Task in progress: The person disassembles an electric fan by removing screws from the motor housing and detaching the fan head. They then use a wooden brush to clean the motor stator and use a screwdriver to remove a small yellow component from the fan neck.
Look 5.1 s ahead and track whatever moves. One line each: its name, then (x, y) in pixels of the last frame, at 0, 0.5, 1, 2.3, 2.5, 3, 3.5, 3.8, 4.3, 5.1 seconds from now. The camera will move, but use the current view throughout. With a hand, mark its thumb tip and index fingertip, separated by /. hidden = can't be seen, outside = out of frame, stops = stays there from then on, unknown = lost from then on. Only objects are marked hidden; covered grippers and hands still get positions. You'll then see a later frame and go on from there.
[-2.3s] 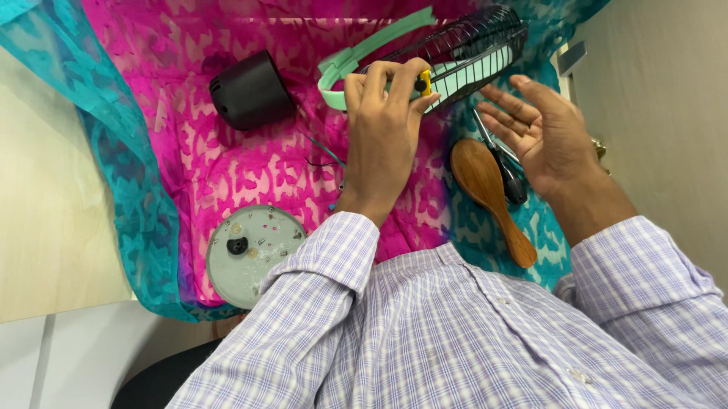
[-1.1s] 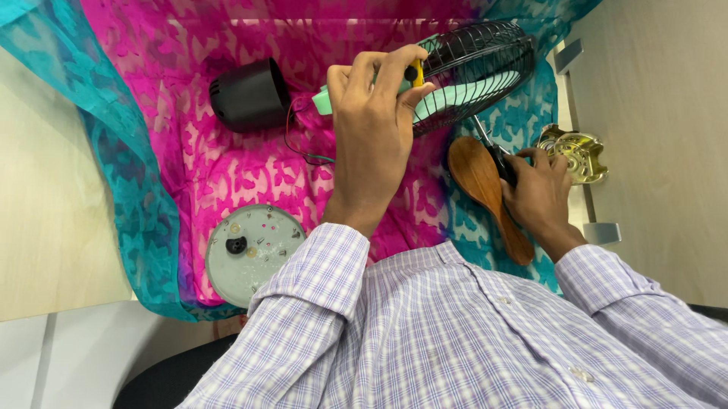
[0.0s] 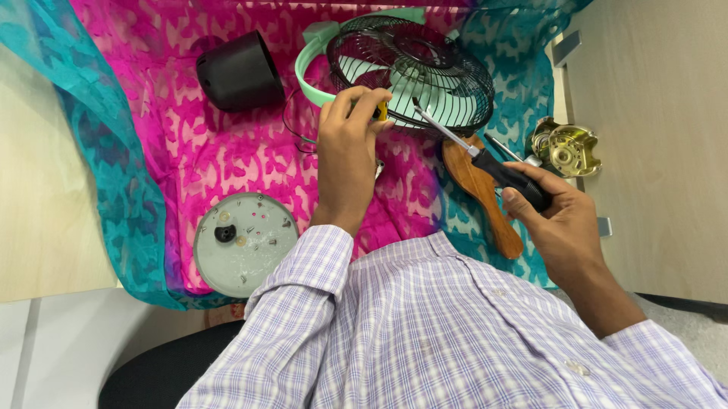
black-handled screwdriver: (491, 166) (468, 171) (463, 170) (461, 175) (461, 175) (462, 174) (463, 174) (464, 174) (458, 168) (459, 164)
small yellow knob: (381, 110) (377, 139) (375, 146) (373, 151) stops
left hand: (380, 123)/(390, 93) (376, 148)/(379, 124) (374, 154)/(376, 134) (380, 156)/(377, 143) (381, 157)/(378, 144) (379, 159)/(379, 147) (382, 158)/(380, 146) (382, 158)/(380, 147) (380, 157)/(378, 145) (376, 158)/(372, 145)
right hand: (503, 194)/(505, 169) (482, 196)/(483, 168) (478, 194)/(478, 165) (475, 197)/(475, 171) (476, 196)/(475, 170) (479, 195)/(478, 170) (479, 195)/(477, 170) (479, 194)/(478, 170) (485, 175)/(494, 153) (480, 172)/(487, 163)

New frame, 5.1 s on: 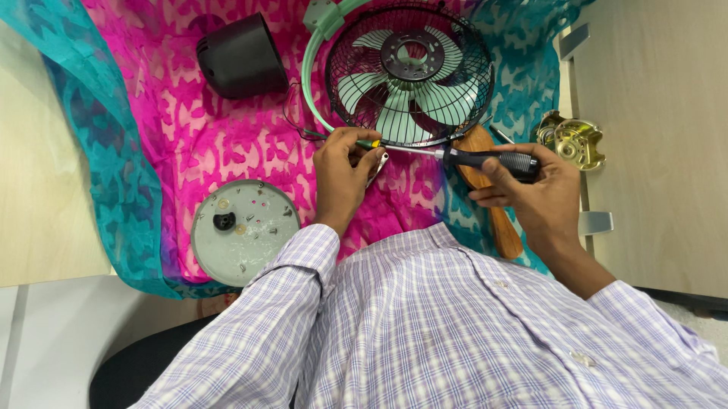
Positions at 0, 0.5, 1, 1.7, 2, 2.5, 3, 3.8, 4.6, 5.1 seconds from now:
black-handled screwdriver: (465, 158) (466, 150) (462, 159) (455, 162) (458, 160) (445, 186) (463, 164) (455, 163) stops
left hand: (381, 150)/(378, 137) (379, 153)/(378, 138) (375, 156)/(375, 132) (364, 152)/(363, 131) (367, 155)/(365, 134) (371, 152)/(372, 136) (371, 154)/(369, 143) (373, 155)/(372, 144) (374, 151)/(374, 139) (375, 145)/(375, 132)
right hand: (487, 166)/(493, 158) (502, 160)/(515, 144) (502, 151)/(498, 144) (499, 148)/(487, 176) (486, 183)/(487, 155) (460, 189)/(451, 194) (484, 173)/(491, 154) (479, 167)/(479, 158) (481, 164)/(480, 155) (484, 163)/(482, 158)

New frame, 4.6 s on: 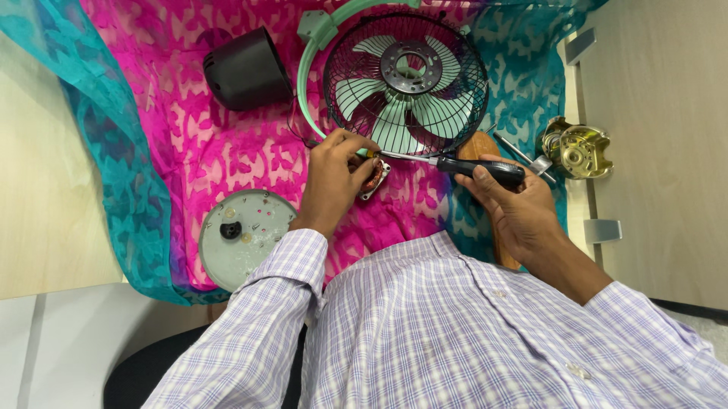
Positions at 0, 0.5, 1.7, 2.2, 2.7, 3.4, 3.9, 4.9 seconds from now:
black-handled screwdriver: (457, 166) (458, 166) (478, 152) (479, 159) stops
small yellow knob: (371, 152) hidden (391, 147) (391, 146) (386, 147) stops
left hand: (376, 161)/(376, 149) (377, 155)/(377, 142) (396, 156)/(392, 140) (396, 153)/(394, 136) (390, 152)/(388, 137) stops
right hand: (482, 172)/(482, 163) (485, 170)/(484, 166) (504, 149)/(513, 144) (508, 156)/(517, 152) (504, 149)/(514, 147) (508, 150)/(516, 147) (514, 164)/(520, 151) (512, 150)/(519, 141)

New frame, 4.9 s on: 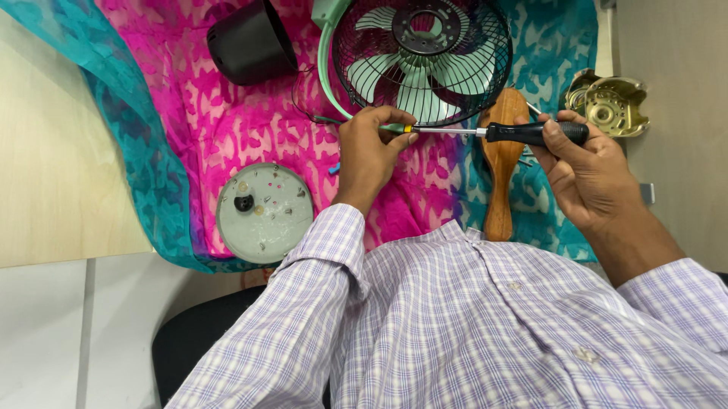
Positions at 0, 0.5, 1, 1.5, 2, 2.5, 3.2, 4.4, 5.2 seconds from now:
black-handled screwdriver: (506, 133) (534, 115) (512, 132) (513, 128) (512, 132) (518, 135) (518, 134) (511, 134) (482, 151)
small yellow knob: (408, 128) (407, 130) (408, 132) (411, 130) (419, 130) (418, 129) (418, 129) (412, 119) (397, 138)
left hand: (415, 135)/(411, 119) (414, 139)/(410, 119) (416, 138)/(411, 126) (420, 138)/(415, 124) (421, 139)/(421, 121) (420, 137)/(419, 121) (421, 138)/(422, 121) (413, 129)/(415, 111) (401, 156)/(390, 126)
right hand: (551, 125)/(559, 114) (578, 118)/(590, 99) (556, 130)/(565, 112) (559, 126)/(565, 113) (555, 127)/(559, 116) (562, 130)/(566, 118) (565, 130)/(567, 119) (550, 143)/(549, 129) (500, 163)/(499, 153)

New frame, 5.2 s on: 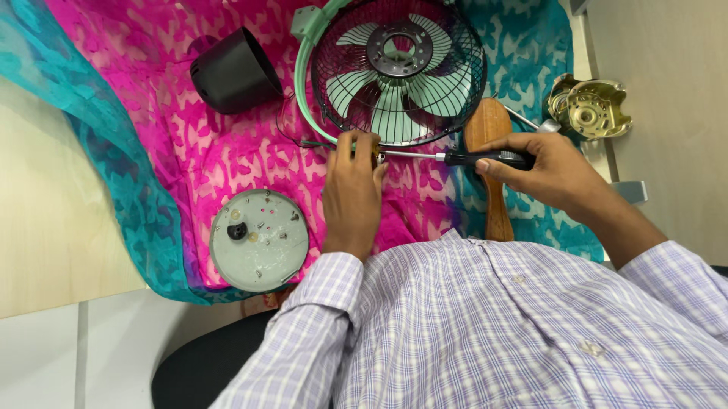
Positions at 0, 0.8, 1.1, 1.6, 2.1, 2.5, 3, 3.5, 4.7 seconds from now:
fan head with black cage and green bracket: (395, 67) (393, 60) (400, 39) (408, 47) (407, 51) (406, 55) (406, 55) (406, 56) (415, 65)
black-handled screwdriver: (463, 159) (461, 158) (476, 143) (495, 149) (492, 149) (493, 153) (494, 152) (497, 153) (509, 140)
small yellow knob: (380, 153) (357, 135) (373, 104) (401, 116) (398, 121) (398, 128) (399, 130) (401, 132) (412, 142)
left hand: (385, 170)/(372, 142) (368, 137)/(336, 108) (383, 105)/(358, 99) (392, 101)/(384, 105) (391, 110)/(382, 112) (390, 116)/(381, 119) (391, 118)/(382, 120) (393, 120)/(384, 121) (407, 130)/(401, 133)
right hand: (482, 169)/(480, 159) (483, 158)/(475, 166) (505, 144)/(489, 157) (522, 160)/(510, 147) (521, 163)/(513, 149) (522, 164)/(514, 151) (522, 164)/(514, 151) (525, 164)/(518, 150) (514, 154)/(517, 134)

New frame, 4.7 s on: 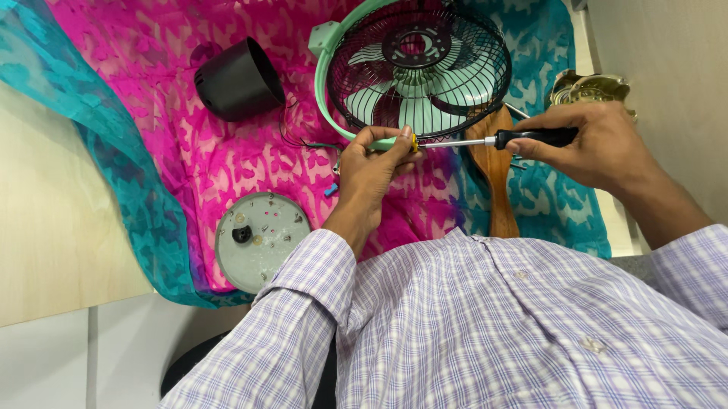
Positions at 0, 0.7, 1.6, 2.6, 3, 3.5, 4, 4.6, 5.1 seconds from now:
black-handled screwdriver: (512, 139) (521, 124) (519, 123) (519, 123) (519, 124) (519, 126) (516, 134) (512, 137) (510, 138)
right hand: (518, 153)/(520, 133) (561, 97)/(597, 72) (594, 94)/(590, 73) (609, 96)/(594, 77) (603, 93)/(586, 82) (605, 95)/(587, 84) (600, 102)/(568, 102) (578, 113)/(569, 109) (575, 128)/(576, 109)

